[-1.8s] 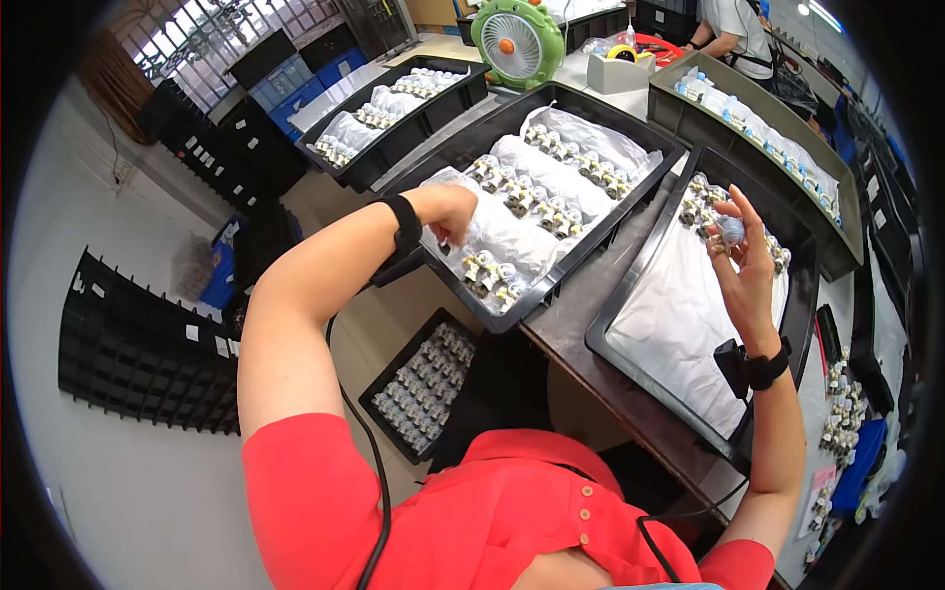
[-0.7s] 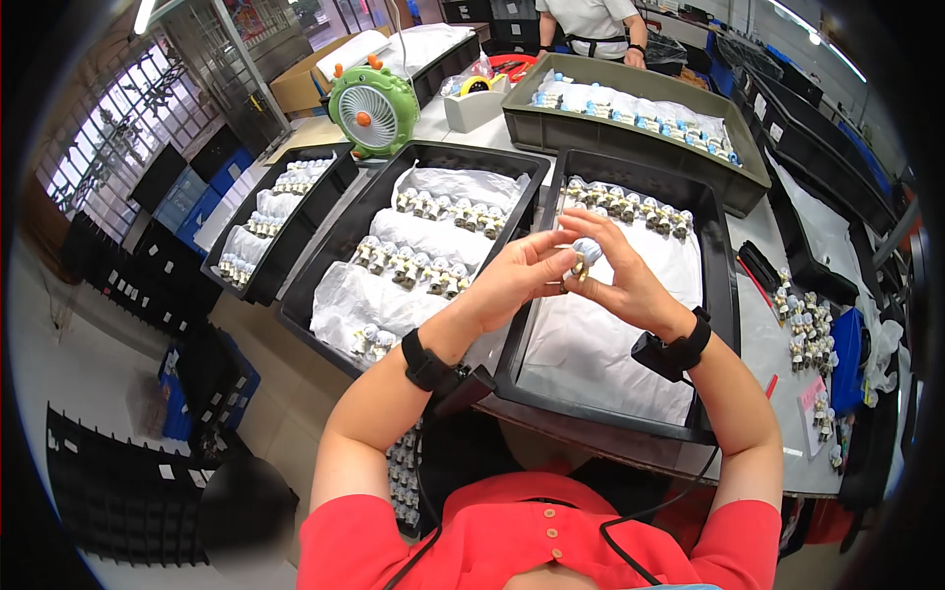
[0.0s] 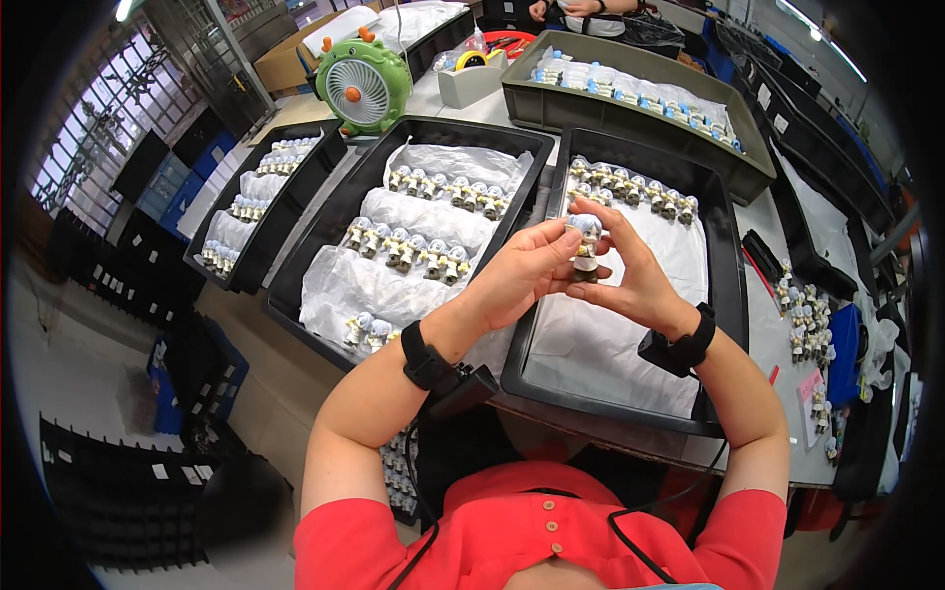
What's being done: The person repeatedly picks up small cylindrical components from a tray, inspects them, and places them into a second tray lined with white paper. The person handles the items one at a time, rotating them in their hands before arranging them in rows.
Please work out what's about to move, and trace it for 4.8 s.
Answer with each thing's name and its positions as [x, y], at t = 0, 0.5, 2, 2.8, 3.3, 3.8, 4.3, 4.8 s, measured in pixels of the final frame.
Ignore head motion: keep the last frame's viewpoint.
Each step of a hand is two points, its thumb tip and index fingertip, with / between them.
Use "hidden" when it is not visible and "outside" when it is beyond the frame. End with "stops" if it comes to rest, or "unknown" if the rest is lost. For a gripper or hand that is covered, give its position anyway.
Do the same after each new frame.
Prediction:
left hand: [574, 230]/[597, 225] [565, 225]/[594, 224] [565, 223]/[588, 231] [592, 260]/[592, 233] stops

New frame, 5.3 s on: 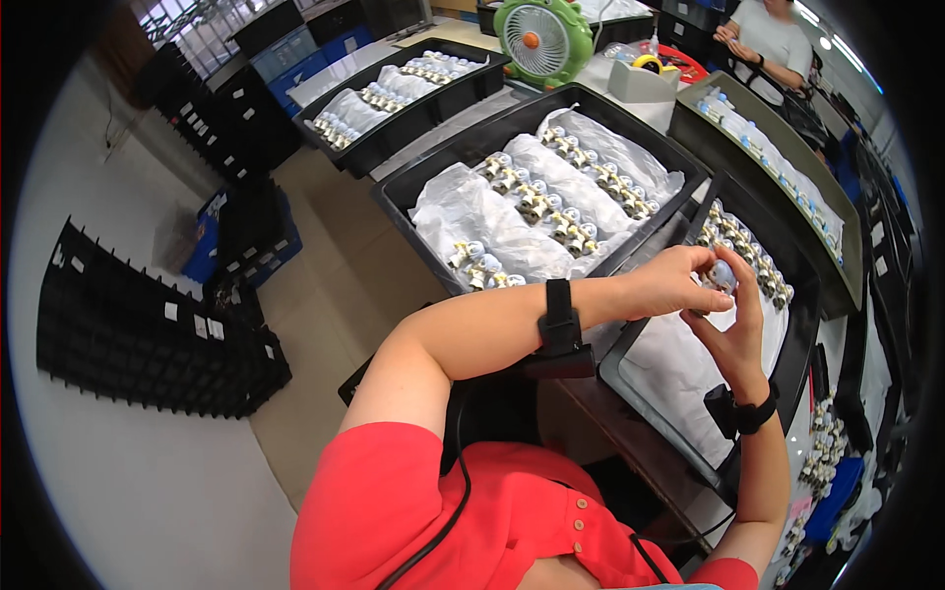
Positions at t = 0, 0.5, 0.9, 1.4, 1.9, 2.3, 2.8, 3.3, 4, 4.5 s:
small blue-haired figurine: [718, 277] [673, 223] [438, 230] [456, 248] [451, 239] stops
small blue-haired figurine: [716, 248] [716, 248] [716, 248] [716, 248] [716, 248] [716, 248] [724, 249] [714, 238] [712, 267] [709, 268]
left hand: [729, 301]/[727, 283] [669, 245]/[660, 222] [442, 228]/[432, 214] [440, 245]/[440, 227] [582, 217]/[589, 191] [721, 361]/[730, 349] [736, 331]/[739, 325] [717, 261]/[697, 212] [722, 281]/[729, 237] [721, 283]/[724, 238]
right hand: [692, 312]/[724, 251] [700, 303]/[737, 238] [706, 299]/[730, 246] [707, 297]/[722, 252] [709, 294]/[720, 262] [714, 306]/[721, 275] [709, 261]/[725, 233] [705, 271]/[738, 211] [685, 297]/[742, 238] [682, 297]/[738, 237]

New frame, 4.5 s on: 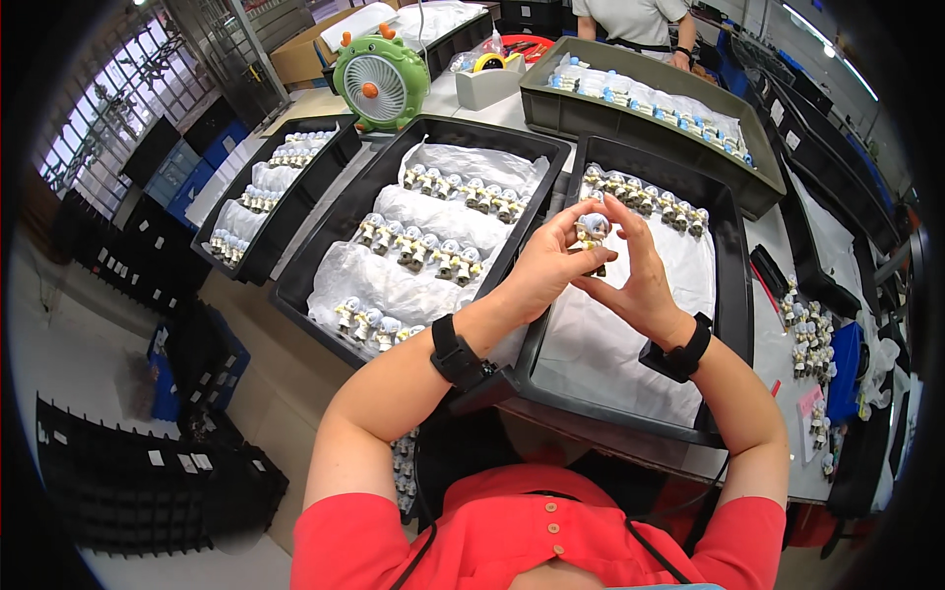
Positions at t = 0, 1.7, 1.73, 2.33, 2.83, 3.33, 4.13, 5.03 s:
small blue-haired figurine: [592, 242] [608, 236] [607, 236] [611, 244] [605, 249] [606, 249] [608, 240] [415, 225]
left hand: [609, 251]/[601, 203] [580, 211]/[609, 206] [580, 211]/[609, 206] [609, 239]/[612, 228] [587, 239]/[616, 223] [574, 204]/[615, 217] [586, 220]/[620, 223] [434, 247]/[425, 230]
right hand: [580, 280]/[607, 199] [579, 276]/[623, 186] [580, 276]/[623, 186] [581, 276]/[606, 208] [572, 296]/[614, 196] [573, 298]/[604, 205] [585, 280]/[607, 207] [604, 245]/[618, 193]

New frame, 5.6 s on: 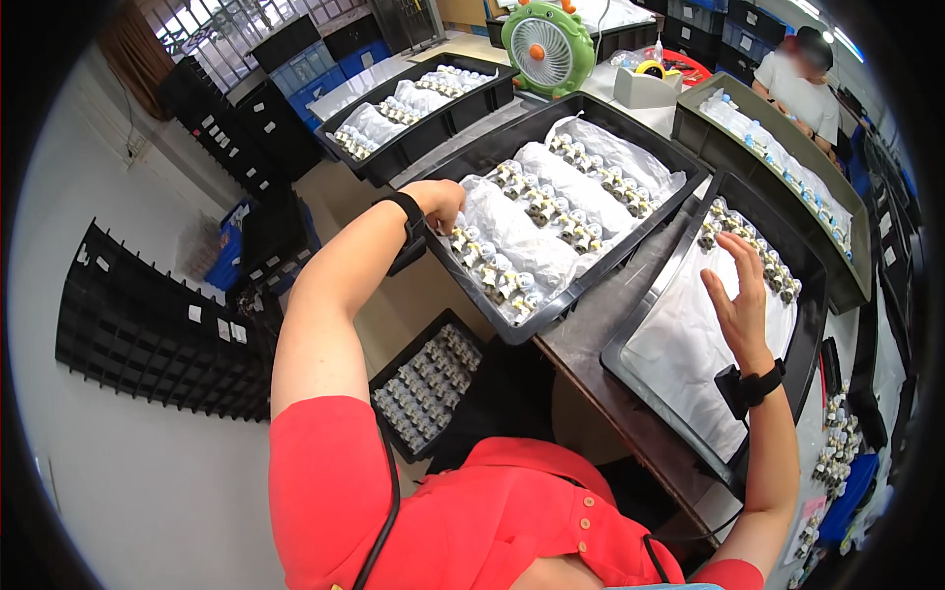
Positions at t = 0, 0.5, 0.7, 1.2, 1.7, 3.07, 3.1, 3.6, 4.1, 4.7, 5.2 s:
small blue-haired figurine: [709, 233] [709, 233] [709, 233] [709, 233] [709, 233] [722, 253] [722, 253] [716, 259] stops
left hand: [443, 232]/[451, 218] [445, 234]/[455, 219] [444, 232]/[455, 217] [586, 233]/[603, 210] [705, 304]/[713, 297] [716, 272]/[723, 222] [715, 272]/[722, 223] [715, 258]/[719, 228] [712, 240]/[717, 228] stops
right hand: [708, 272]/[721, 238] [699, 282]/[706, 253] [698, 283]/[703, 254] [686, 290]/[693, 265] [714, 281]/[729, 255] [699, 281]/[759, 220] [699, 281]/[759, 221] [692, 289]/[760, 220] stops

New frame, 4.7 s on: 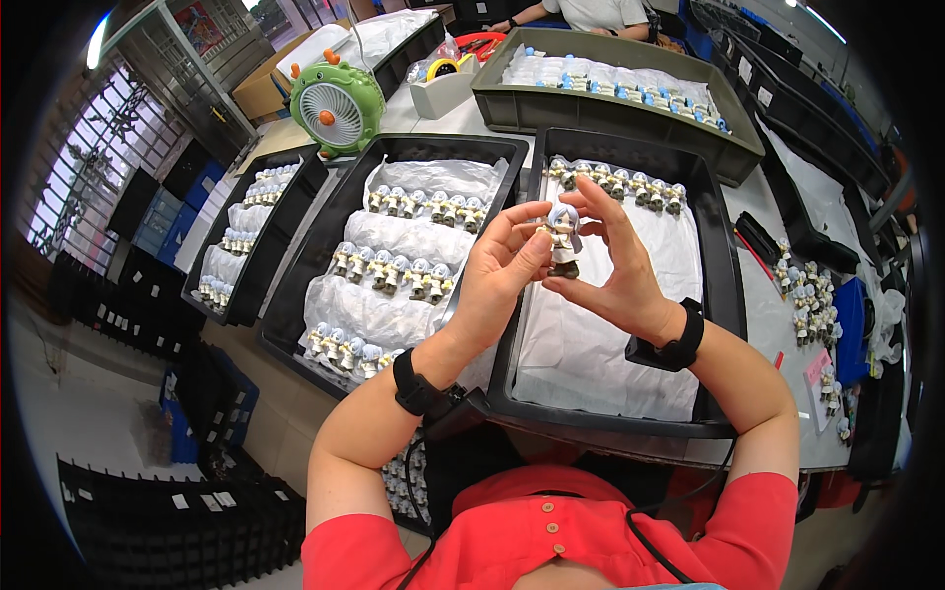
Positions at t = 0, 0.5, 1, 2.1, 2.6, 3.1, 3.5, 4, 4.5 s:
small blue-haired figurine: [561, 239] [565, 242] [564, 244] [559, 259] stops
left hand: [541, 235]/[546, 208] [539, 232]/[552, 213] [541, 236]/[554, 218] [568, 257]/[570, 229] stops
right hand: [552, 284]/[579, 178] [554, 285]/[581, 186] [552, 288]/[573, 193] [547, 298]/[556, 215] [546, 298]/[551, 216] [546, 298]/[551, 216] [548, 297]/[553, 217] [547, 299]/[545, 224] [547, 295]/[552, 216]

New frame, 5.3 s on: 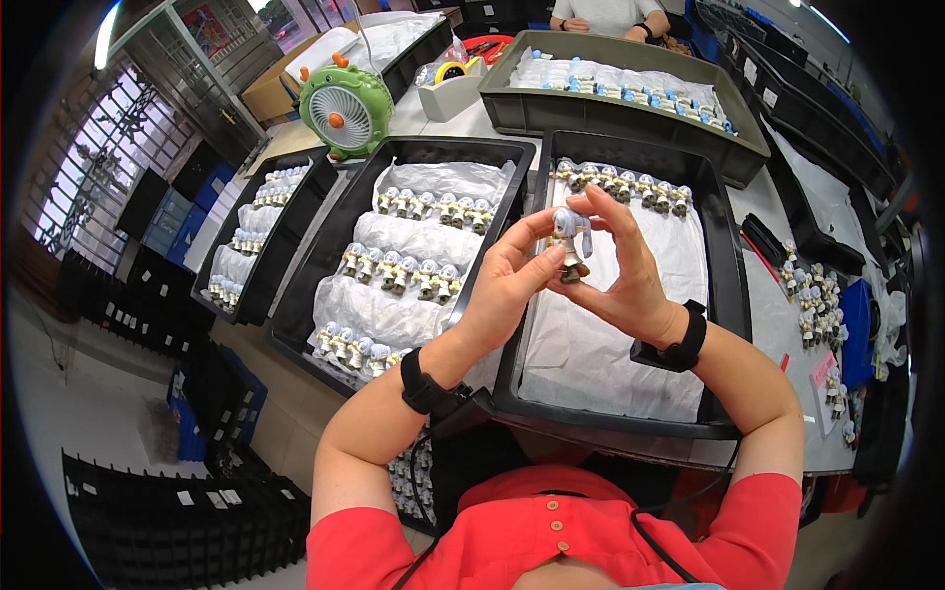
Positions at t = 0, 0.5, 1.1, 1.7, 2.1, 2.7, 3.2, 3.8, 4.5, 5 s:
small blue-haired figurine: [569, 242] [544, 266] [557, 249] [562, 239] [464, 208] [324, 308] [322, 321] [324, 324] [323, 328] hidden
left hand: [566, 249]/[567, 213] [544, 262]/[569, 211] [535, 231]/[584, 208] [559, 240]/[571, 216] [471, 229]/[464, 201] [319, 312]/[317, 292] [319, 323]/[321, 304] [319, 315]/[323, 302] [321, 315]/[319, 310] [369, 327]/[357, 315]
right hand: [559, 281]/[583, 192] [551, 306]/[566, 210] [559, 291]/[589, 183] [564, 281]/[564, 206] [574, 262]/[583, 182] [584, 248]/[577, 192] [581, 256]/[566, 220] [579, 264]/[565, 241] [577, 275]/[566, 260] [572, 281]/[563, 265]

